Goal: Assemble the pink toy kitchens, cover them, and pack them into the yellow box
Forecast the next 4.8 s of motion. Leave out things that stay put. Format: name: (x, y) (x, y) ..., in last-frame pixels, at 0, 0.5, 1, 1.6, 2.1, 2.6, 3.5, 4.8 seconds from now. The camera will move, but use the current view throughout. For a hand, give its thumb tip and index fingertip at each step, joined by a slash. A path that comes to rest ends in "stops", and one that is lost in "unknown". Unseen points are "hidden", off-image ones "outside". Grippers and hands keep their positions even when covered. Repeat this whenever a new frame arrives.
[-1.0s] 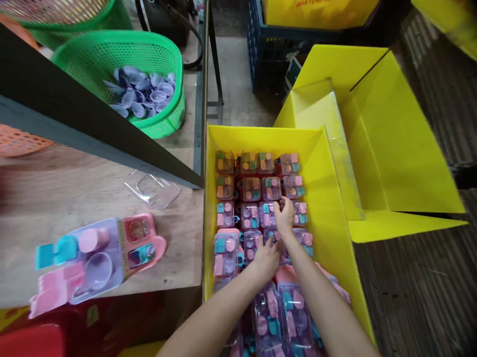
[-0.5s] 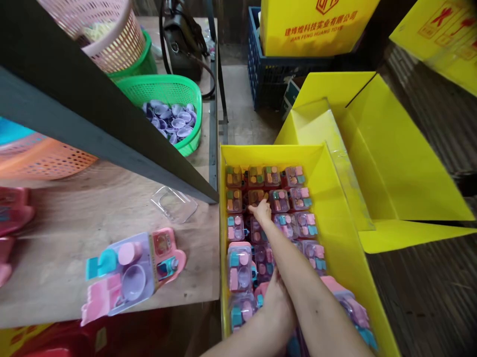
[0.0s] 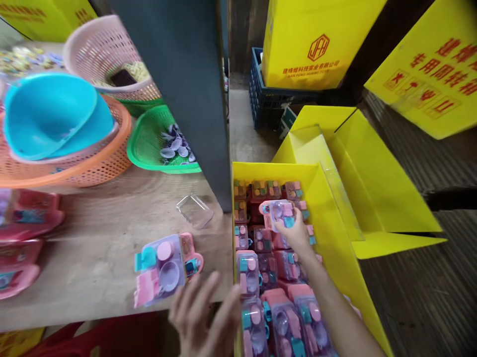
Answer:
pink toy kitchen with clear cover: (278, 214) (192, 295) (167, 295) (169, 303) (182, 281) (173, 294) (173, 282) (172, 285)
pink toy kitchen with purple top: (167, 268) (114, 262) stops
left hand: (232, 293)/(241, 278) (134, 285)/(135, 251) (178, 320)/(149, 288) (199, 330)/(158, 276) (210, 318)/(166, 274) (180, 322)/(181, 257) (208, 325)/(152, 275) (198, 306)/(163, 264)
right hand: (277, 222)/(291, 208) (213, 327)/(200, 268) (186, 296)/(197, 256) (180, 290)/(189, 260) (184, 300)/(190, 248) (182, 310)/(171, 266) (164, 283)/(193, 241) (168, 288)/(176, 258)

